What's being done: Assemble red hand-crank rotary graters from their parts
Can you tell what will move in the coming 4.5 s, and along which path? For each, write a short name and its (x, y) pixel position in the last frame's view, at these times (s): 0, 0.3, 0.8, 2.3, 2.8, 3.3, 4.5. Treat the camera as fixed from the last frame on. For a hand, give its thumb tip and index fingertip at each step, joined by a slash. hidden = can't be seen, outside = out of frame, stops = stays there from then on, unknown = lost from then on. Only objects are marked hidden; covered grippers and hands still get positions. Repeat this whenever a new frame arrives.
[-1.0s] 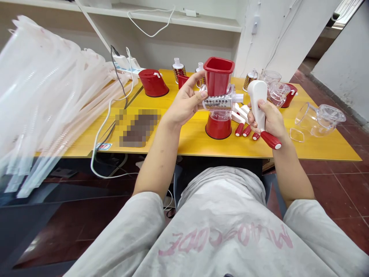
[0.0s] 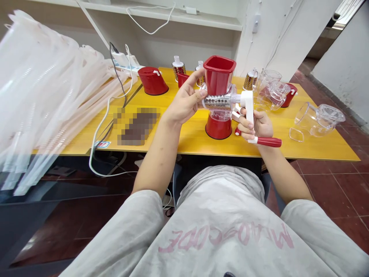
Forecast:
white crank handle with red grip: (250, 122) (249, 124) (244, 125) (243, 124) (240, 131) (278, 92) (241, 121)
left hand: (205, 91)/(208, 71) (205, 92)/(209, 71) (205, 95)/(210, 73) (209, 113)/(214, 80) (209, 116)/(211, 87) (213, 123)/(214, 91) (204, 111)/(203, 82)
right hand: (253, 108)/(245, 114) (247, 108)/(241, 116) (245, 113)/(237, 120) (243, 131)/(244, 126) (245, 157)/(246, 153) (284, 102)/(317, 61) (240, 128)/(241, 126)

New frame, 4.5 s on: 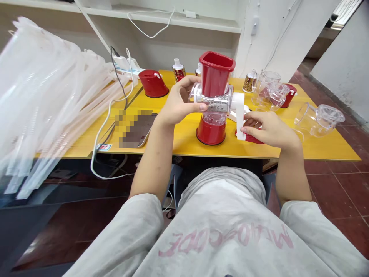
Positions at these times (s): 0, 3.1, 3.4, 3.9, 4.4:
red rotary grater with steel drum: (214, 102) (326, 83) stops
white crank handle with red grip: (240, 123) (338, 96) stops
left hand: (204, 114)/(203, 84) (220, 112)/(219, 108) (221, 105)/(218, 103) (215, 112)/(216, 111) (206, 108)/(206, 103)
right hand: (240, 129)/(240, 128) (287, 86)/(300, 65) (271, 99)/(284, 89) (276, 100)/(282, 85) (221, 98)/(228, 76)

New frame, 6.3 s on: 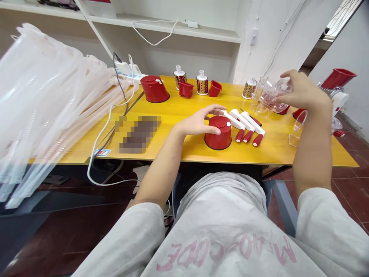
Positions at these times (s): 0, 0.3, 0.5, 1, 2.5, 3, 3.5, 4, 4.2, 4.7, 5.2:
clear plastic grater housing: (273, 95) (258, 77) (241, 58) (220, 84) (217, 100) (202, 77) (207, 79) (221, 91) (223, 90) (222, 97) (226, 98)
left hand: (224, 135)/(226, 111) (224, 117)/(220, 90) (224, 105)/(218, 82) (221, 107)/(219, 82) (212, 127)/(208, 96) (203, 101)/(194, 68) (208, 103)/(194, 71) (214, 115)/(214, 81) (213, 113)/(216, 76) (218, 131)/(219, 116) (226, 135)/(224, 116)

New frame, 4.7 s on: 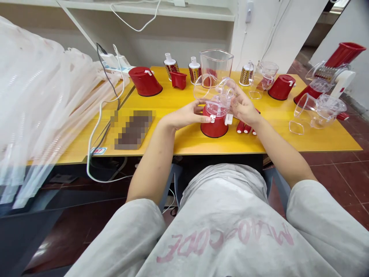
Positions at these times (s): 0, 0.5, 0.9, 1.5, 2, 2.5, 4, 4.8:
left hand: (214, 122)/(215, 105) (222, 125)/(220, 105) (223, 126)/(220, 104) (221, 127)/(220, 104) (221, 127)/(220, 105) (222, 127)/(219, 106) (222, 128)/(221, 105) (222, 132)/(220, 105)
right hand: (227, 98)/(214, 83) (212, 111)/(214, 74) (219, 111)/(214, 70) (219, 80)/(194, 7) (225, 81)/(189, 56) (222, 85)/(200, 53) (216, 82)/(206, 53) (216, 83)/(202, 54)

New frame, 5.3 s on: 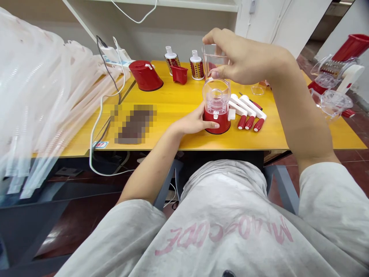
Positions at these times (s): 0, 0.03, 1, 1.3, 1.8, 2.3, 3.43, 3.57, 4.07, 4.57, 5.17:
left hand: (221, 128)/(221, 100) (221, 128)/(221, 100) (222, 127)/(217, 96) (224, 120)/(217, 96) (224, 120)/(216, 96) (224, 119)/(217, 97) (225, 121)/(218, 98) (225, 120)/(217, 97) (224, 121)/(218, 98) (223, 121)/(217, 97) (222, 114)/(218, 98)
right hand: (219, 75)/(202, 45) (220, 76)/(202, 45) (236, 93)/(224, 41) (229, 120)/(230, 110) (229, 119)/(236, 119) (227, 116)/(230, 120) (228, 119)/(231, 120) (229, 120)/(233, 120) (224, 113)/(231, 121) (229, 124)/(231, 118) (231, 110)/(230, 106)

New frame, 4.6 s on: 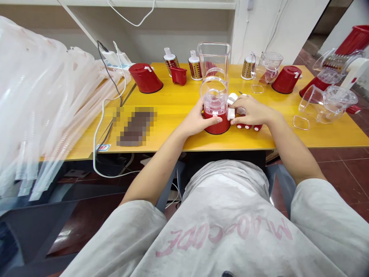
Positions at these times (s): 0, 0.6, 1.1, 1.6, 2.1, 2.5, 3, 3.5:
red suction base: (217, 121) (217, 120) (211, 122) (210, 122) (210, 121) (208, 119) (210, 121) (209, 123)
clear plastic grater housing: (215, 79) (215, 79) (208, 80) (207, 80) (207, 80) (207, 78) (210, 80) (205, 82)
left hand: (223, 122)/(217, 97) (221, 114)/(217, 98) (209, 117)/(212, 97) (198, 115)/(203, 83) (216, 103)/(194, 69) (207, 101)/(198, 74) (206, 104)/(200, 79) (206, 107)/(201, 73)
right hand: (230, 124)/(232, 118) (231, 109)/(230, 106) (240, 97)/(238, 98) (243, 98)/(240, 96) (242, 99)/(240, 97) (241, 99)/(240, 99) (234, 111)/(232, 106) (229, 101)/(227, 85)

